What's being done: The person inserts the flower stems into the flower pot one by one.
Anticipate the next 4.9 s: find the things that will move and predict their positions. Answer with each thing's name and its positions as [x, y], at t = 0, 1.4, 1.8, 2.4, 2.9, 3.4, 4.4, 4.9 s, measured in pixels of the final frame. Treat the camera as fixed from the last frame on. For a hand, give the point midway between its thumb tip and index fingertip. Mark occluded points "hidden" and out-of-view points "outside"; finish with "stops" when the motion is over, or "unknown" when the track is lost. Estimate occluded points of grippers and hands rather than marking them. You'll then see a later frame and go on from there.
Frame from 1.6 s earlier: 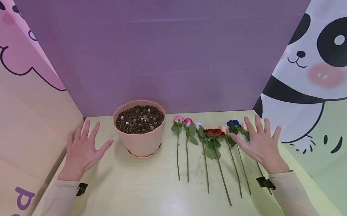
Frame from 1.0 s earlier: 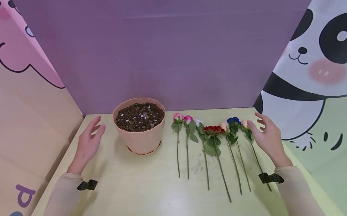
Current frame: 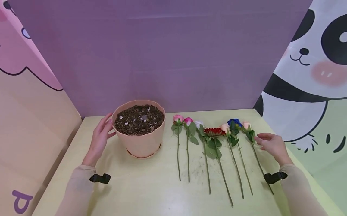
peach rose: [255, 153] [255, 152] [255, 152] [260, 148] [258, 125] [243, 111] [212, 94] [197, 85]
right hand: [259, 135] [256, 141] [255, 143] [261, 137] [261, 119] [248, 108] [218, 91] [203, 84]

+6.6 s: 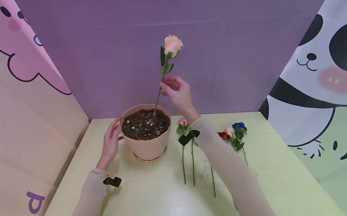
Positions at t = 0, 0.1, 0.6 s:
peach rose: [161, 86] [159, 86] [152, 90]
right hand: [168, 84] [167, 84] [160, 89]

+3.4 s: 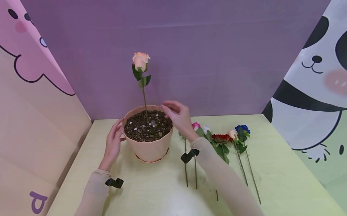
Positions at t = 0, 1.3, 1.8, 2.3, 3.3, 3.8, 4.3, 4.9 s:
right hand: [170, 105] [195, 117] [212, 118] [224, 123] [240, 135] [246, 143] [251, 148] [250, 151]

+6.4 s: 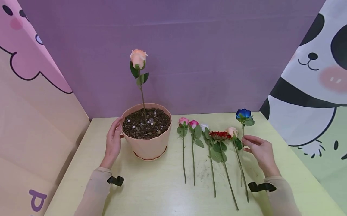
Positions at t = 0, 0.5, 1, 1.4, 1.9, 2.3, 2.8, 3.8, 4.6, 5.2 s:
blue rose: [243, 145] [238, 134] [232, 122] [224, 118] [218, 103] [211, 97] [205, 87] [166, 92] [152, 98] [148, 97]
right hand: [245, 136] [244, 127] [238, 119] [230, 114] [224, 101] [217, 94] [211, 86] [171, 94] [158, 103] [155, 105]

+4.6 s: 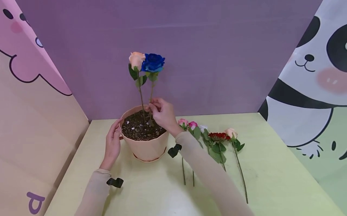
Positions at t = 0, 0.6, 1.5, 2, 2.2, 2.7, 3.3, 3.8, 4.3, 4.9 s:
right hand: [157, 105] [154, 106] [162, 104] [177, 107] [183, 109] [195, 119] [216, 129] [235, 138] [241, 150] [240, 153]

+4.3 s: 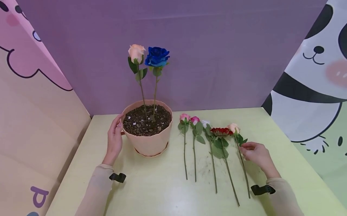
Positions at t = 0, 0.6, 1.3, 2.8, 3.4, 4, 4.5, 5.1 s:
peach rose: [241, 156] [242, 158] [242, 156] [238, 143] [232, 134] [226, 123] [215, 114] [209, 86]
right hand: [244, 146] [242, 149] [244, 147] [241, 134] [237, 125] [230, 117] [220, 109] [214, 86]

